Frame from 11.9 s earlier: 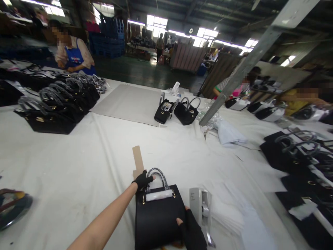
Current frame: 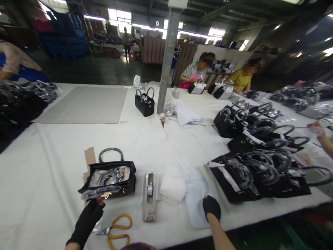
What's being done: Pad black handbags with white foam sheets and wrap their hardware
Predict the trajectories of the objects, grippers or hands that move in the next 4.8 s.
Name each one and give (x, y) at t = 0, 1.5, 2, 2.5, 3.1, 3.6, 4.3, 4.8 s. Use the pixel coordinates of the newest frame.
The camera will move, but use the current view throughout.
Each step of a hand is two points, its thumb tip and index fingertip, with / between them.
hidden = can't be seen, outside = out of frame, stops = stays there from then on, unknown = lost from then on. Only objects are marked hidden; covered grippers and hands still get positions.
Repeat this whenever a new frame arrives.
thin white foam sheet: (198, 203) (204, 199) (210, 196) (204, 200) (191, 210) (179, 195) (138, 214) (98, 242)
left hand: (105, 202)/(103, 199) (99, 217)/(97, 211) unknown
right hand: (207, 198)/(206, 198) (220, 194)/(219, 193) (228, 189)/(226, 185) unknown

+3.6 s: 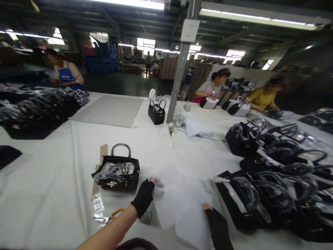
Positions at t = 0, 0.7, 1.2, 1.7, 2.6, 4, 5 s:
thin white foam sheet: (176, 196) (136, 202) (100, 218) (90, 201) (97, 197) (88, 196) (91, 194)
left hand: (155, 177)/(158, 181) (125, 196)/(130, 193) (90, 203)/(94, 201) (75, 184)/(82, 189) (89, 184)/(92, 186) (85, 187)/(91, 189) (89, 182)/(95, 183)
right hand: (206, 203)/(202, 206) (140, 197)/(139, 199) (113, 199)/(114, 201) (106, 184)/(106, 190) (105, 188)/(111, 189) (99, 182)/(101, 186) (93, 189)/(100, 186)

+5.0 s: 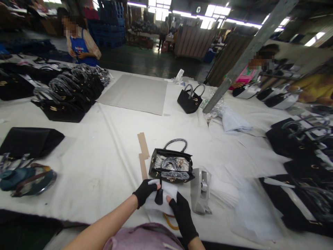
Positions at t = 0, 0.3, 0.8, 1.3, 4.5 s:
left hand: (161, 187)/(162, 186) (160, 188)/(160, 185) (161, 183)/(161, 187) (161, 182)/(160, 186) (157, 202)/(159, 197)
right hand: (169, 196)/(167, 190) (165, 197)/(165, 186) (160, 204)/(161, 185) (169, 193)/(167, 191) (159, 189)/(159, 193)

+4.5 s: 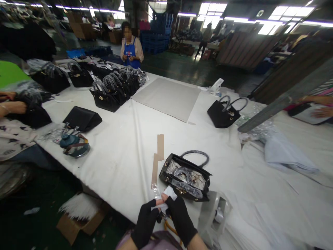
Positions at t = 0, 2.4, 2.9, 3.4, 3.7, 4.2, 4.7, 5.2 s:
thin white foam sheet: (164, 200) (165, 193) (165, 199) stops
left hand: (161, 205)/(163, 202) (168, 190)/(167, 197) (169, 191)/(168, 200) (168, 188)/(169, 202) (169, 191)/(169, 202) stops
right hand: (166, 193)/(165, 197) (171, 185)/(169, 189) unknown

